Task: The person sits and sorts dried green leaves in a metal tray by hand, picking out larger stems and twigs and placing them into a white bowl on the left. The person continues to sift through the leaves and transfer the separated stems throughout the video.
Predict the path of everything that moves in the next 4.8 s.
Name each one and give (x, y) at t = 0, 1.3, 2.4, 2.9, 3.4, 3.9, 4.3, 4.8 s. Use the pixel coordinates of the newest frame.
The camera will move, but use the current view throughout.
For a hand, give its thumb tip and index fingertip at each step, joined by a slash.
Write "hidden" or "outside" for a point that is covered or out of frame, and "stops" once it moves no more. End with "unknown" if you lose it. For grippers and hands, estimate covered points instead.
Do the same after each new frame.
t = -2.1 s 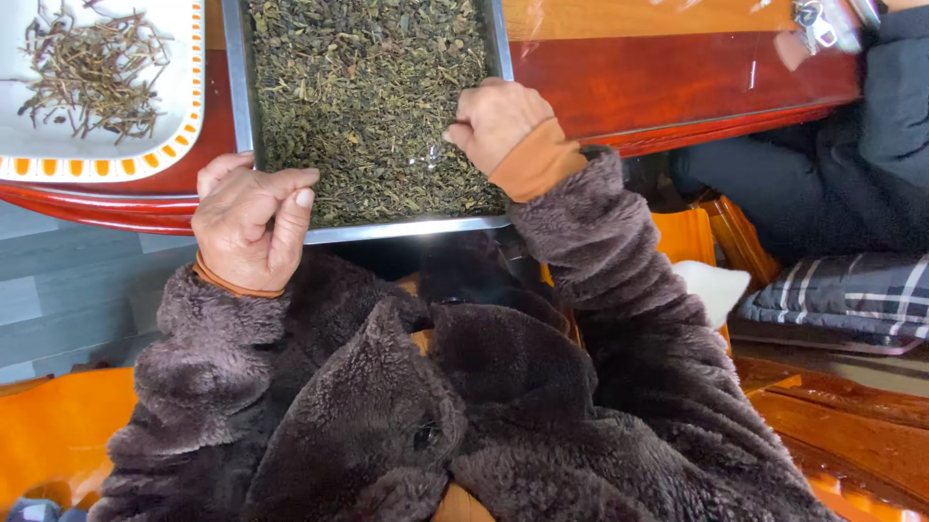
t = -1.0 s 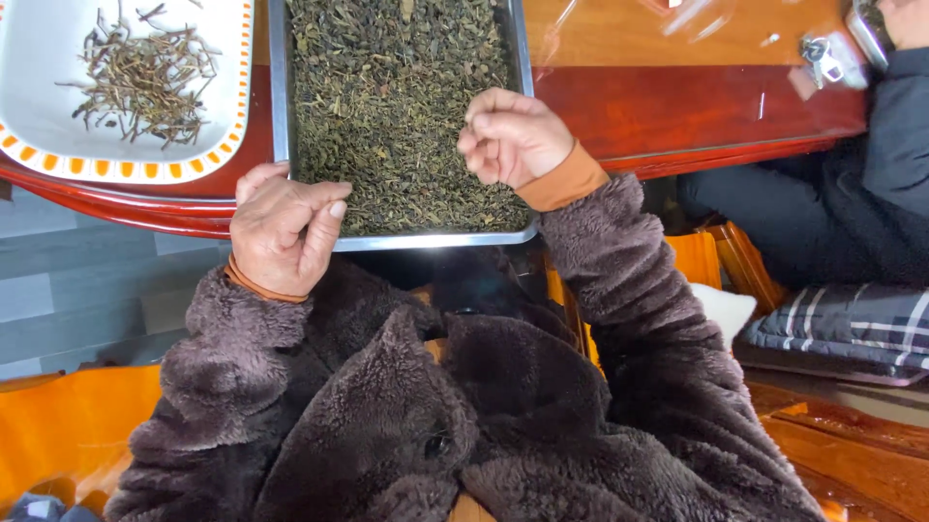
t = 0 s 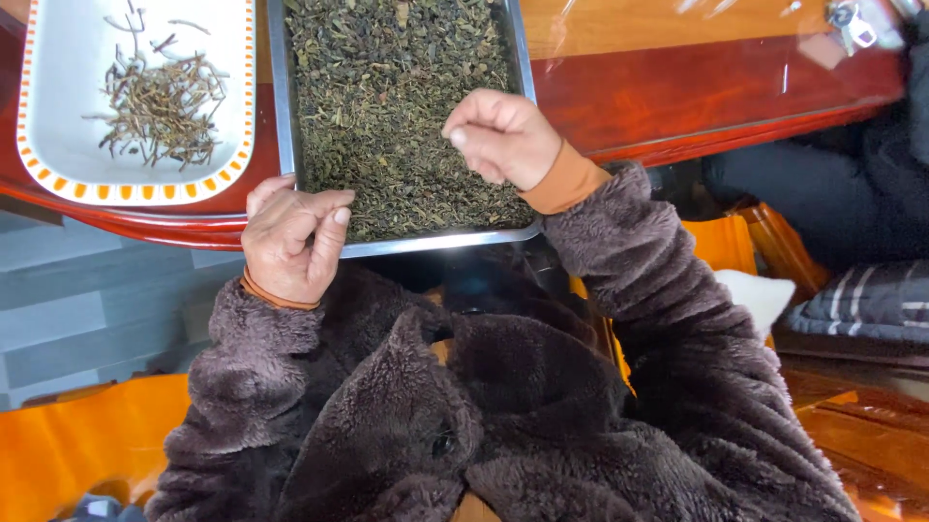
left hand: (340, 209)/(351, 205) (322, 159)/(332, 150) (325, 190)/(324, 203) (70, 118)/(64, 87) (117, 138)/(99, 103) (410, 148)/(409, 156) (425, 159)/(457, 172) (338, 152)/(352, 135)
right hand: (454, 128)/(448, 134) (391, 183)/(387, 184) (450, 163)/(438, 165) (203, 62)/(199, 37) unknown

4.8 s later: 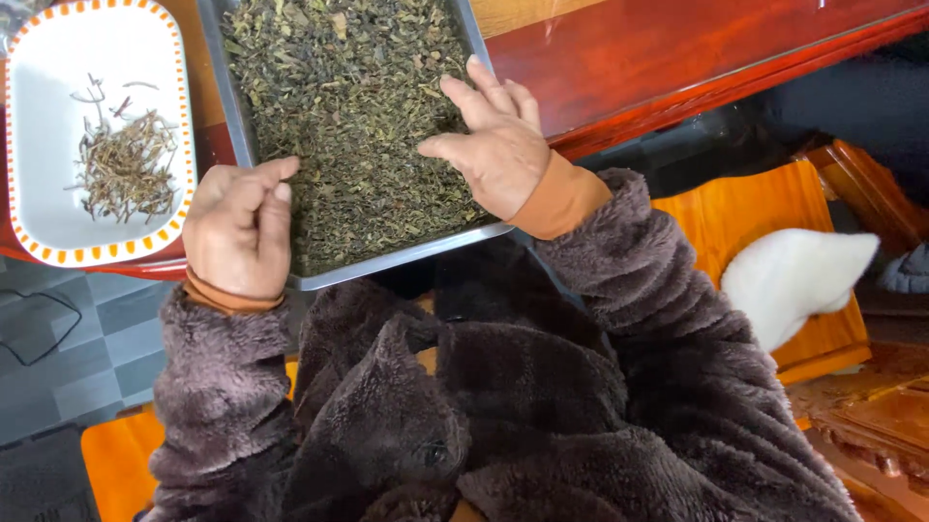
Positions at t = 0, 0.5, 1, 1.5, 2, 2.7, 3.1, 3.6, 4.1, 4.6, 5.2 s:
left hand: (280, 185)/(293, 164) (251, 219)/(256, 188) (286, 204)/(289, 202) (368, 206)/(352, 207) (301, 174)/(301, 188) (325, 204)/(330, 201) (331, 220)/(338, 214) (328, 212)/(327, 224) (322, 197)/(318, 198) (276, 176)/(290, 179) (312, 174)/(317, 178)
right hand: (471, 158)/(432, 158) (410, 175)/(331, 185) (406, 147)/(387, 163) (445, 159)/(429, 160) (363, 203)/(376, 201) (397, 134)/(397, 145) (430, 126)/(435, 127) (429, 122)/(430, 134) (415, 147)/(423, 143) (372, 191)/(376, 197) (370, 168)/(383, 184)

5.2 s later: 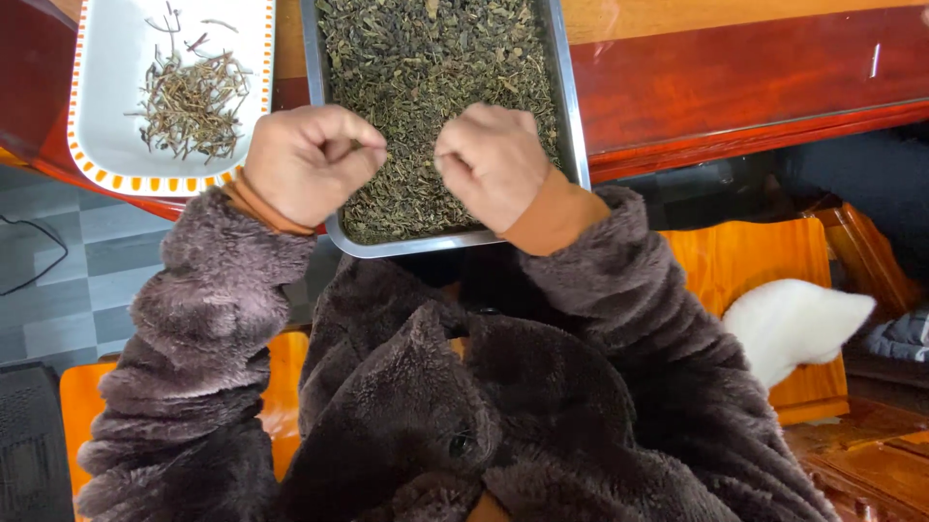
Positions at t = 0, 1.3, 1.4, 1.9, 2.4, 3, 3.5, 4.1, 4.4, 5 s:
left hand: (384, 150)/(387, 155) (345, 124)/(343, 135) (352, 118)/(340, 130) (412, 112)/(436, 122) outside/(131, 9) (353, 180)/(361, 167) (382, 170)/(388, 158) (397, 160)/(387, 149) (389, 166)/(382, 168) (389, 187)/(384, 174)
right hand: (441, 153)/(450, 172) (527, 105)/(511, 120) (522, 112)/(506, 116) (430, 144)/(430, 135) (518, 127)/(516, 120) (521, 160)/(523, 148) (518, 171)/(518, 156) (518, 173)/(517, 161) (519, 172)/(518, 161) (548, 148)/(519, 152)

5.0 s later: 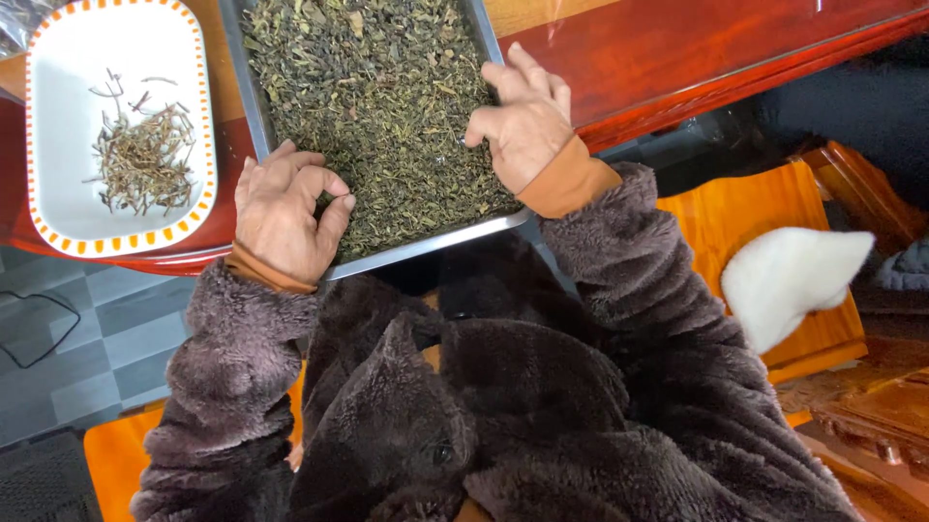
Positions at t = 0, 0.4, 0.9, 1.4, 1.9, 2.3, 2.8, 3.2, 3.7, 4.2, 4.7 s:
left hand: (348, 204)/(341, 192) (354, 207)/(346, 200) (364, 211)/(357, 207) (353, 207)/(346, 207) (354, 206)/(344, 215) (344, 201)/(335, 214) (307, 156)/(314, 158) (302, 136)/(307, 113) (370, 159)/(365, 145) (360, 150)/(357, 155) (364, 144)/(359, 153)
right hand: (501, 139)/(472, 148) (492, 147)/(457, 148) (468, 173)/(422, 178) (415, 156)/(422, 159) (409, 164)/(414, 171) (433, 126)/(434, 143) (432, 60)/(443, 86) (451, 118)/(438, 111) (468, 119)/(448, 119) (451, 132)/(434, 124) (433, 136)/(432, 141)

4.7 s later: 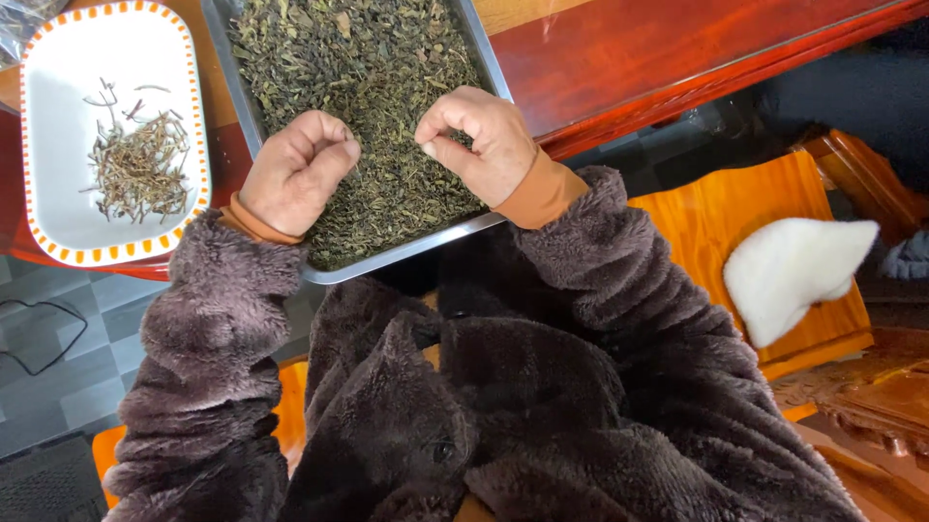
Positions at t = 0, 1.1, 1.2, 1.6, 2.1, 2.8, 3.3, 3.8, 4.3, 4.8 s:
left hand: (356, 148)/(351, 157) (313, 135)/(312, 123) (327, 135)/(325, 131) (344, 154)/(353, 164) (348, 154)/(347, 161) (87, 108)/(98, 108) (109, 148)/(63, 92) (340, 165)/(345, 155) (352, 165)/(349, 153) (326, 157)/(325, 149)
right hand: (423, 139)/(423, 144) (441, 164)/(413, 164) (442, 164)/(423, 163) (467, 134)/(441, 151) (435, 124)/(432, 141) (271, 96)/(293, 120) (273, 92)/(287, 97) (474, 105)/(470, 78) (440, 172)/(408, 169) (382, 198)/(380, 206)

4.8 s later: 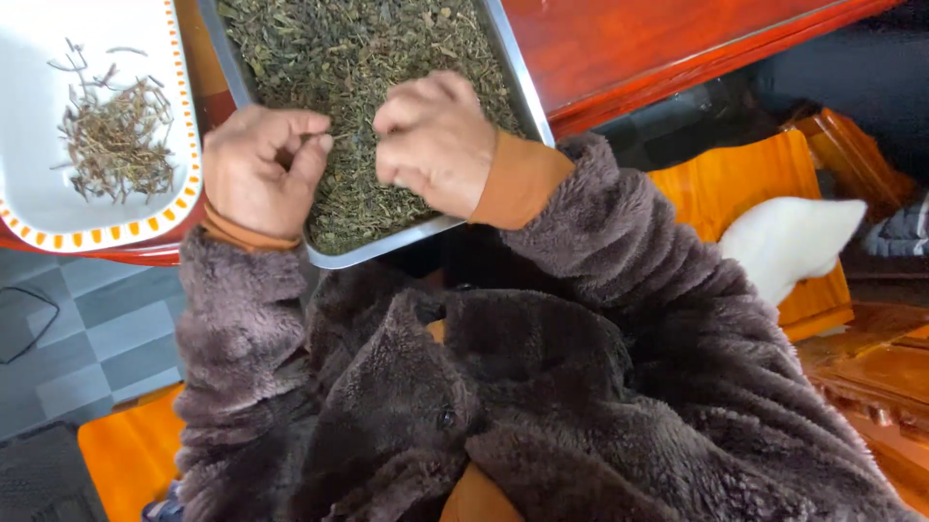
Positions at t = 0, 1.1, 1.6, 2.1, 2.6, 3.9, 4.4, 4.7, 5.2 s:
thin pale tea stem: hidden hidden (341, 123) (277, 111) hidden hidden hidden hidden hidden
left hand: (329, 139)/(328, 130) (342, 129)/(337, 134) (340, 129)/(332, 128) (275, 125)/(289, 78) (296, 149)/(279, 113) (404, 161)/(403, 157) (395, 154)/(401, 154) (422, 129)/(414, 109) (187, 88)/(162, 97)
right hand: (389, 183)/(387, 192) (441, 123)/(447, 132) (445, 114)/(443, 128) (412, 147)/(397, 173) (392, 193)/(406, 182) (456, 106)/(456, 118) (457, 104)/(459, 114) (417, 123)/(411, 127) (452, 52)/(436, 62)

